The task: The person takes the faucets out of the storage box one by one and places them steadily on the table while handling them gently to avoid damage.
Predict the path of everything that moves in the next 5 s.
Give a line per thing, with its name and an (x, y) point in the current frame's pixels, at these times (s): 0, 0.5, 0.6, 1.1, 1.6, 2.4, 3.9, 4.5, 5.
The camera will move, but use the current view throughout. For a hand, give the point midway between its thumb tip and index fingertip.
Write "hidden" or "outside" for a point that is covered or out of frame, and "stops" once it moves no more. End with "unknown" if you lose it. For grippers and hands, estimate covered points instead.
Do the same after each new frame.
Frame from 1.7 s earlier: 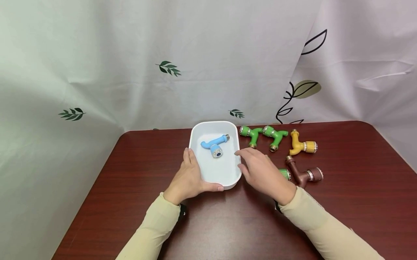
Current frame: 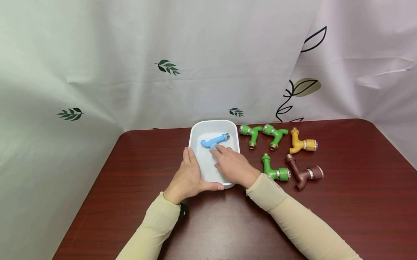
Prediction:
light blue plastic faucet: (214, 143) (215, 143) (215, 145) (214, 152) (215, 152) (213, 155) (216, 149) (227, 148) (239, 152)
right hand: (210, 158) (212, 160) (213, 161) (215, 162) (214, 162) (218, 160) (220, 153) (234, 150) (247, 154)

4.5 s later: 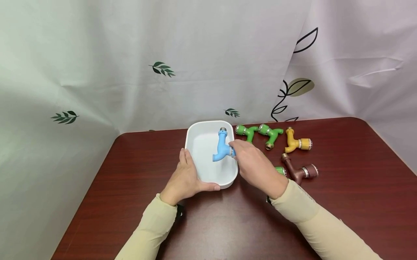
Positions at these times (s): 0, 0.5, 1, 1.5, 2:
light blue plastic faucet: (223, 148) (235, 152) (245, 154) (249, 157) (245, 163)
right hand: (230, 150) (243, 154) (254, 154) (259, 157) (257, 166)

